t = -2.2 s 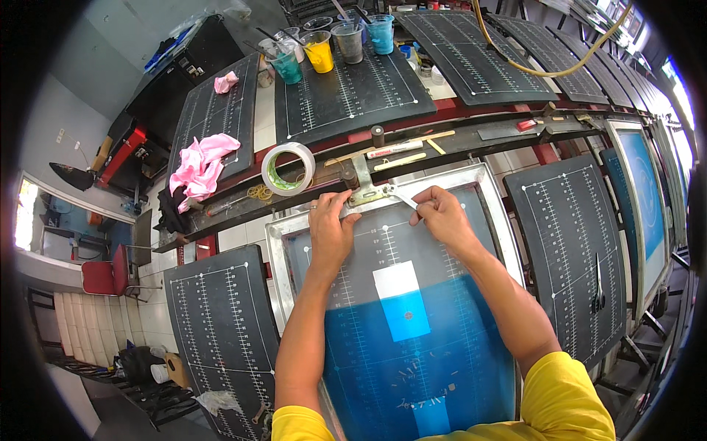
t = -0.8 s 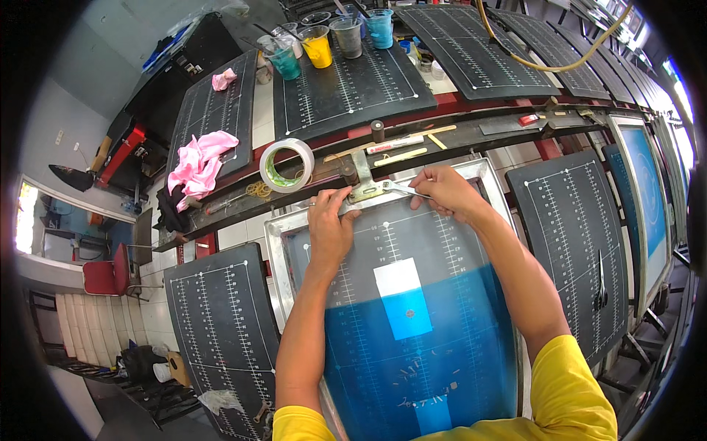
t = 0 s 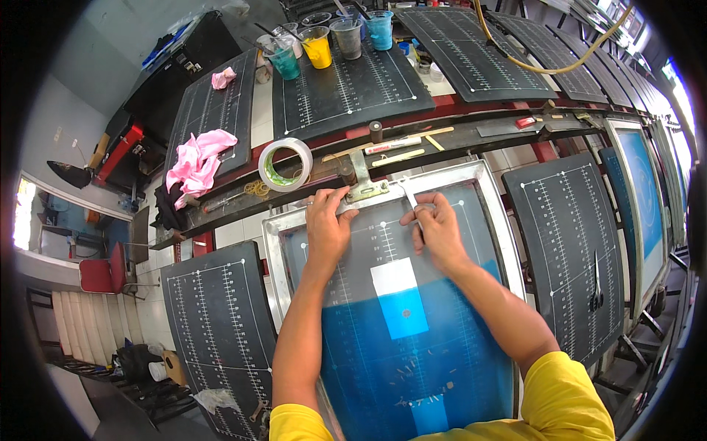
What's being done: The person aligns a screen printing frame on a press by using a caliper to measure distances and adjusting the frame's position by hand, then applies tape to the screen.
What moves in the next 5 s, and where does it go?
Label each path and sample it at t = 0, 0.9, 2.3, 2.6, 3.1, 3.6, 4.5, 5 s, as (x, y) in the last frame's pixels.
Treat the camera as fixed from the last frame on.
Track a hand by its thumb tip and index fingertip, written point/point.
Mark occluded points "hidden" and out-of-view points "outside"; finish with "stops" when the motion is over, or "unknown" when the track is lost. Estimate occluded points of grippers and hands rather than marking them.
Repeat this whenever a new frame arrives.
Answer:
small silver wrench: (413, 202) (389, 204) (536, 343) (536, 335) (533, 328) stops
left hand: (358, 211)/(348, 189) (355, 211)/(347, 189) (311, 405)/(307, 393) (304, 397)/(315, 393) (306, 396)/(313, 386) (312, 406)/(317, 398) stops
right hand: (416, 208)/(415, 201) (389, 208)/(392, 204) (531, 346)/(530, 342) (530, 338)/(527, 348) (530, 331)/(525, 341) stops

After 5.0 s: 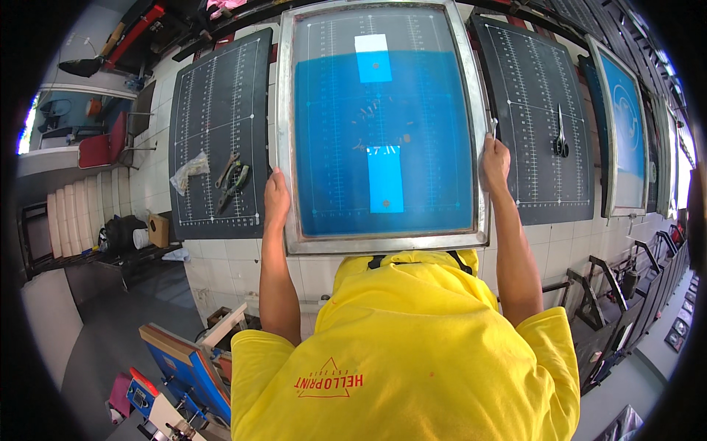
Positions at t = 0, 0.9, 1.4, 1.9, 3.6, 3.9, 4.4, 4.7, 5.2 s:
left hand: (275, 168)/(285, 176) (275, 168)/(285, 176) (276, 169)/(285, 177) (276, 171)/(285, 179) (274, 179)/(283, 190) (275, 174)/(285, 187) (276, 170)/(285, 180) (273, 172)/(283, 180) (274, 172)/(283, 174)

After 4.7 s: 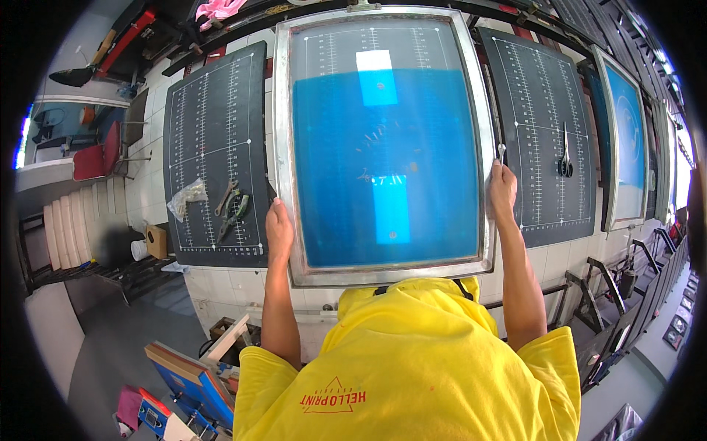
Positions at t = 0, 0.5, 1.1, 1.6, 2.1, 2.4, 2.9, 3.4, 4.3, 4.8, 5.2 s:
left hand: (275, 199)/(285, 205) (276, 198)/(285, 197) (276, 195)/(288, 198) (276, 195)/(285, 195) (276, 195)/(290, 203) (276, 195)/(287, 197) (276, 195)/(288, 200) (278, 195)/(287, 200) (281, 192)/(275, 182) (360, 118)/(354, 90) (388, 128)/(388, 95)
right hand: (497, 161)/(495, 178) (496, 160)/(493, 176) (496, 157)/(493, 174) (494, 156)/(491, 172) (495, 157)/(491, 174) (495, 157)/(491, 175) (495, 157)/(492, 174) (496, 159)/(493, 178) (495, 169)/(492, 187) (496, 172)/(493, 190) (496, 176)/(492, 192)

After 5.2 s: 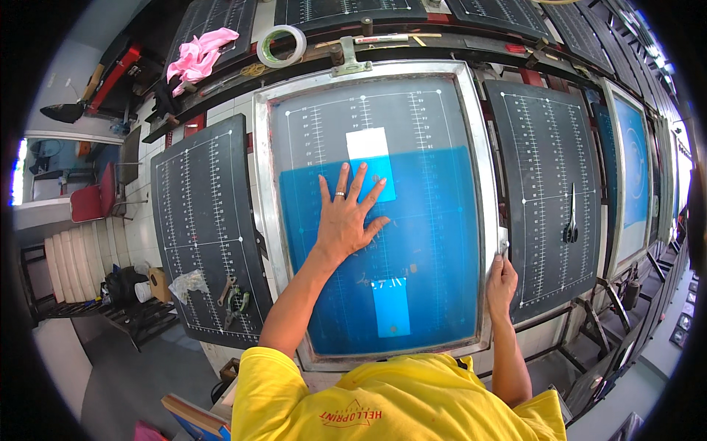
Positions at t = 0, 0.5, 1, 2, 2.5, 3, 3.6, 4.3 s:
small silver wrench: (502, 256) (510, 251) (533, 147) (537, 136) stops
right hand: (499, 256)/(494, 270) (507, 249)/(500, 252) (527, 147)/(520, 149) (540, 130)/(546, 132) (516, 96)/(491, 108) (493, 86)/(471, 100) (506, 178)/(503, 171) (491, 231)/(497, 225)

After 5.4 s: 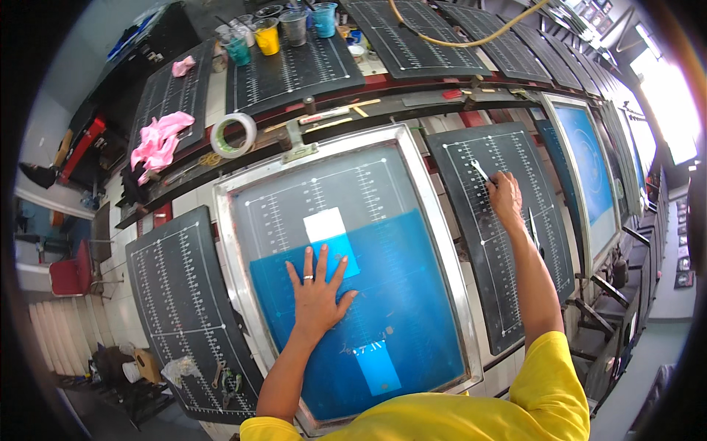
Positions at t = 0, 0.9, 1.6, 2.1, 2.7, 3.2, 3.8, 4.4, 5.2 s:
small silver wrench: (487, 179) (413, 111) (396, 117) (420, 108) (404, 111) (403, 111) (408, 104) (412, 99) (396, 94)
right hand: (489, 183)/(494, 179) (430, 112)/(422, 109) (403, 111)/(406, 112) (429, 113)/(429, 110) (394, 122)/(401, 129) (398, 119)/(398, 126) (406, 115)/(406, 119) (408, 111)/(412, 119) (397, 102)/(399, 114)

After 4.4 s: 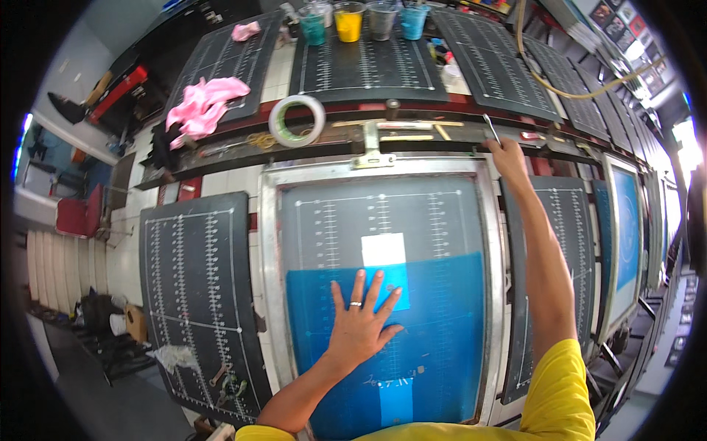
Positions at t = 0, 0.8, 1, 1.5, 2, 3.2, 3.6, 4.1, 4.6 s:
small silver wrench: (494, 132) (484, 124) (488, 142) (495, 143) (490, 155) hidden (509, 153) (502, 152) (493, 154)
right hand: (485, 143)/(485, 151) (481, 132)/(478, 144) (483, 148)/(485, 152) (505, 148)/(501, 144) (503, 155)/(497, 154) (486, 110)/(484, 134) (535, 129)/(526, 145) (529, 127)/(518, 141) (528, 132)/(518, 144)

